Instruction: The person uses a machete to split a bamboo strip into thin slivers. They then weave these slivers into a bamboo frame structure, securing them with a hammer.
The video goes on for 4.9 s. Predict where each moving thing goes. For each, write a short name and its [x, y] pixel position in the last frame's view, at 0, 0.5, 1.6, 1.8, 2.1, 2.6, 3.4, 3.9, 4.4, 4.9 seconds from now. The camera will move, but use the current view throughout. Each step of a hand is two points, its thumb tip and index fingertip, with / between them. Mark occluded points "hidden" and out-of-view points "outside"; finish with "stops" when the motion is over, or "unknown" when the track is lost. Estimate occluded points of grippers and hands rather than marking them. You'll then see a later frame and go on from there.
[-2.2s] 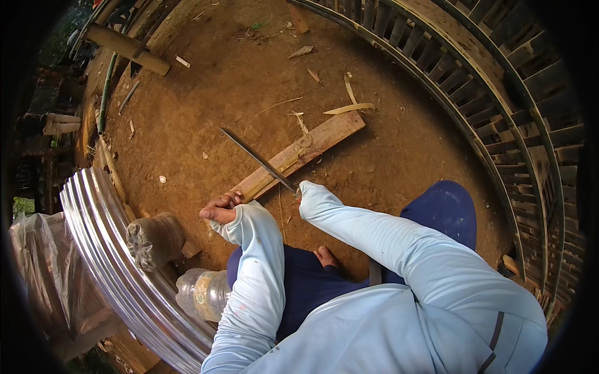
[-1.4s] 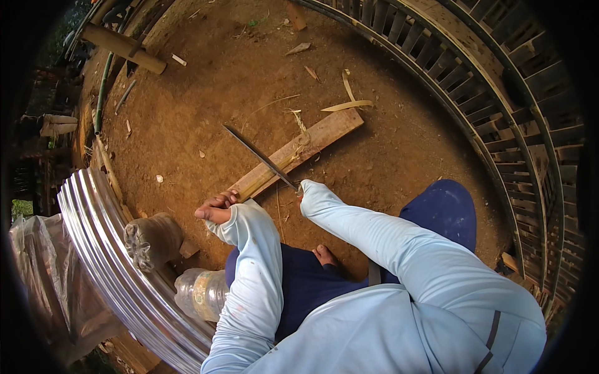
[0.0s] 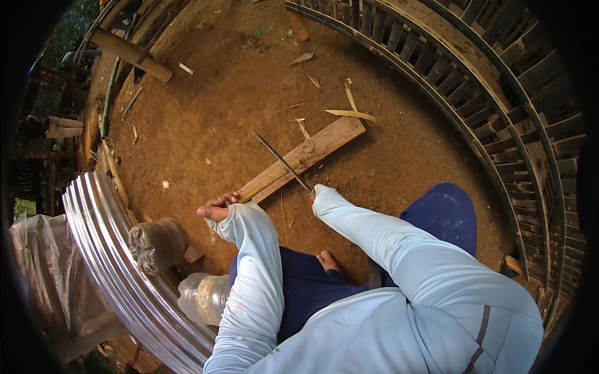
machete with orange handle: [294, 172] [321, 172] [496, 333] [504, 349] [519, 340] hidden hidden hidden hidden hidden
left hand: [192, 217]/[218, 202] [206, 189]/[221, 190] unknown
right hand: [317, 201]/[319, 200] [327, 199]/[332, 202] [485, 357]/[482, 365] outside outside unknown

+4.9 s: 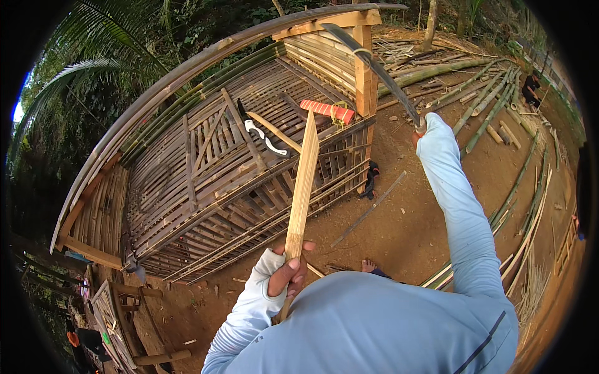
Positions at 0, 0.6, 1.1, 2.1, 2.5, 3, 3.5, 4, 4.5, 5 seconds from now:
machete with orange handle: [386, 80] [297, 233] [302, 233] [369, 97] [313, 196] [296, 228] [328, 134] [309, 191] [301, 230] [309, 210]
pointed flat bamboo strip: [300, 206] [317, 196] [321, 194] [327, 203] [318, 211] [314, 197] [315, 196] [318, 208] [319, 197] [326, 185]
left hand: [300, 257]/[309, 244] [314, 234]/[309, 257] [318, 240]/[309, 261] [318, 249]/[329, 243] [319, 234]/[324, 226] [315, 239]/[316, 235] [314, 246]/[319, 235] [320, 238]/[325, 225] [318, 243]/[318, 238] [320, 250]/[326, 230]
right hand: [417, 135]/[421, 128] [349, 215]/[349, 210] [354, 213]/[356, 206] [416, 138]/[415, 130] [373, 202]/[377, 197] [342, 207]/[351, 205] [381, 149]/[384, 143] [366, 199]/[367, 189] [351, 209]/[353, 204] [365, 187]/[371, 172]

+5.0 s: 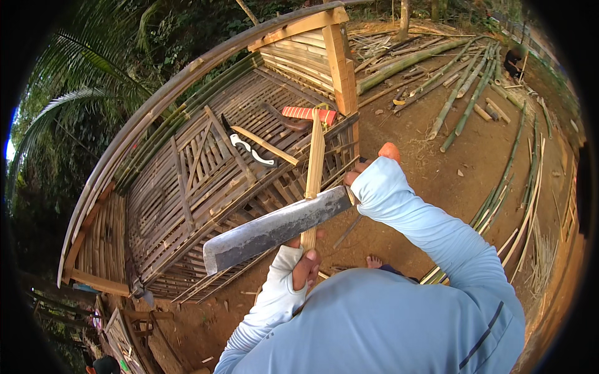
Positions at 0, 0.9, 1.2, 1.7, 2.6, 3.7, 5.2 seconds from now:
machete with orange handle: [301, 216] [286, 233] [291, 200] [286, 240] [291, 227] [324, 186] [421, 120]
pointed flat bamboo strip: [313, 190] [300, 202] [305, 217] [298, 205] [306, 196] [322, 210] [314, 215]
left hand: [314, 254]/[319, 234] [304, 246]/[307, 246] [308, 253]/[312, 242] [302, 246]/[302, 261] [308, 241]/[312, 233] [323, 248]/[329, 236] [191, 259]/[259, 238]
right hand: [355, 186]/[358, 170] [336, 213]/[339, 210] [343, 192]/[345, 187] [330, 213]/[332, 208] [339, 204]/[351, 206] [383, 167]/[378, 158] [396, 149]/[398, 139]

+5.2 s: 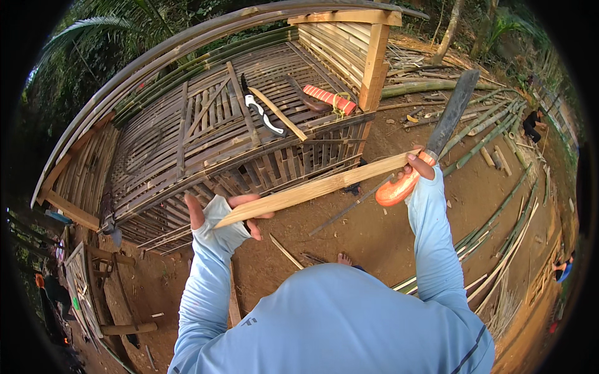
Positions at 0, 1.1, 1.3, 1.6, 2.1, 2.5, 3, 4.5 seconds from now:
machete with orange handle: [440, 136] [310, 151] [280, 202] [261, 215] [255, 211] [261, 213] [279, 159] [300, 169]
pointed flat bamboo strip: [318, 188] [297, 183] [303, 169] [289, 173] [285, 176] [292, 176] [301, 187] [327, 149]
left hand: [180, 198]/[256, 195] [295, 213]/[316, 201] [293, 229]/[295, 247] [286, 232]/[285, 252] [285, 241]/[292, 245] [289, 251]/[300, 247] [295, 258]/[304, 233] [306, 245]/[315, 221]
right hand: [410, 154]/[413, 145] [365, 191]/[371, 170] [352, 201]/[346, 183] [331, 200]/[327, 190] [322, 203]/[319, 192] [326, 195]/[323, 189] [350, 169]/[346, 155] [362, 164]/[364, 159]

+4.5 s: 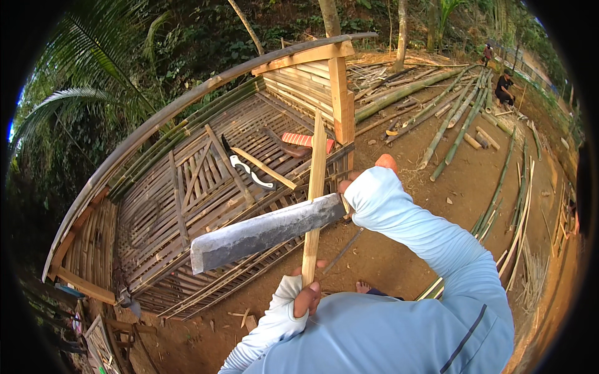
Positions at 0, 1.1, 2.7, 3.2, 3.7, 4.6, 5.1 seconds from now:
machete with orange handle: [295, 221] [314, 200] [395, 176] [345, 246] [291, 164] [276, 161] [276, 161]
pointed flat bamboo strip: [314, 196] [328, 225] [306, 224] [257, 310] [270, 284] [308, 241] [328, 245]
left hand: [317, 287]/[320, 264] [326, 288]/[335, 276] [308, 277]/[318, 257] [270, 312]/[264, 308] [287, 300]/[281, 297] [326, 260]/[327, 261] [347, 257]/[346, 257]
right hand: [350, 201]/[350, 196] [377, 211]/[373, 197] [410, 214]/[417, 210] [367, 267]/[370, 264] [310, 183]/[313, 174] [318, 251]/[320, 251] [350, 254]/[353, 250]

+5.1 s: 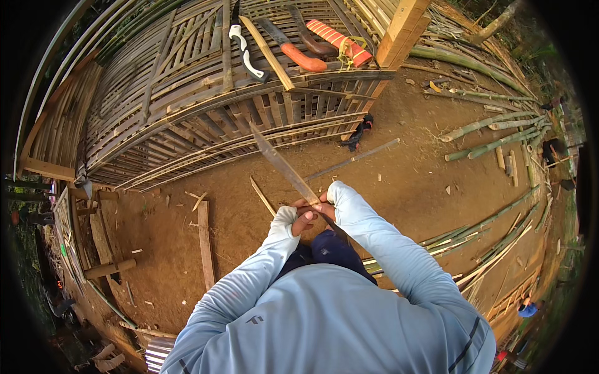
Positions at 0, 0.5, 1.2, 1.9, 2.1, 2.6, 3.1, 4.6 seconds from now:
pointed flat bamboo strip: [298, 182] [353, 159] [398, 136] [363, 133] [351, 128] [332, 111] [331, 105] [327, 108]
left hand: [312, 212]/[312, 205] [328, 248]/[321, 240] [365, 222]/[358, 231] [351, 203]/[348, 207] [328, 182]/[325, 184] [296, 125]/[292, 122] [286, 117]/[283, 121] [281, 118]/[285, 121]
right hand: [318, 207]/[324, 202] [360, 183]/[361, 177] [385, 138]/[387, 135] [363, 124]/[360, 130] [353, 119]/[351, 125] [330, 108]/[330, 107] [326, 106]/[328, 104] [338, 104]/[338, 109]

